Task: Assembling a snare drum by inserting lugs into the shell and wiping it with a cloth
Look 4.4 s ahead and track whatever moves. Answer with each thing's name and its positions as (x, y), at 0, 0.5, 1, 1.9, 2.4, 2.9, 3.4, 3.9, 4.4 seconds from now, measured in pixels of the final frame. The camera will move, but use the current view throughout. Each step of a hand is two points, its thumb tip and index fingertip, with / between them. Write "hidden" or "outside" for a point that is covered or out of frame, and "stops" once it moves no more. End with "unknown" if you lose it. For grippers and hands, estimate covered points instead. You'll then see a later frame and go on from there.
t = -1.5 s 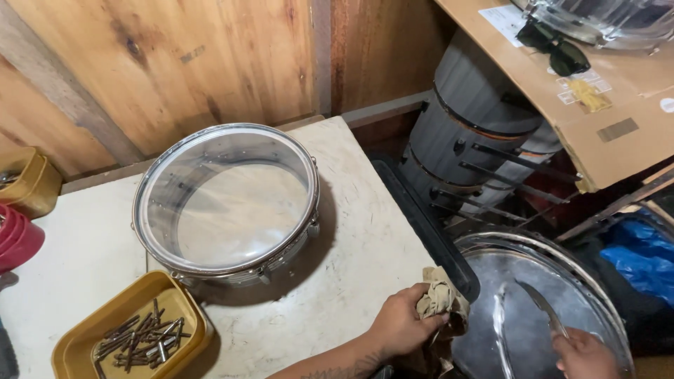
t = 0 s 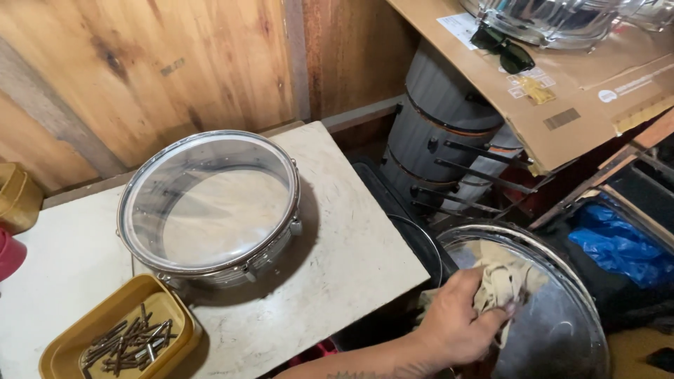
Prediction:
beige cloth rag: (501, 284) (442, 283) (488, 313) (411, 61) (294, 121) stops
left hand: (507, 308)/(490, 278) (446, 295)/(436, 252) (385, 286)/(384, 267) outside/(136, 369) outside/(120, 375) (113, 348)/(111, 333) (108, 351)/(110, 341) (117, 347)/(116, 339) (118, 349)/(115, 343)

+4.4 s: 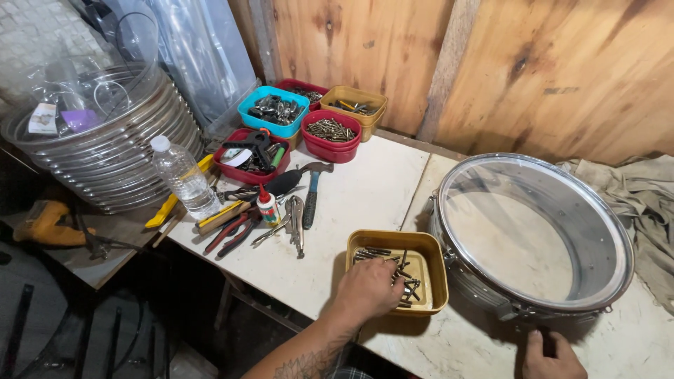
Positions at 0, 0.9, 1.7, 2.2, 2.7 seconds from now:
right hand: (536, 329)/(548, 330) (535, 332)/(534, 339) stops

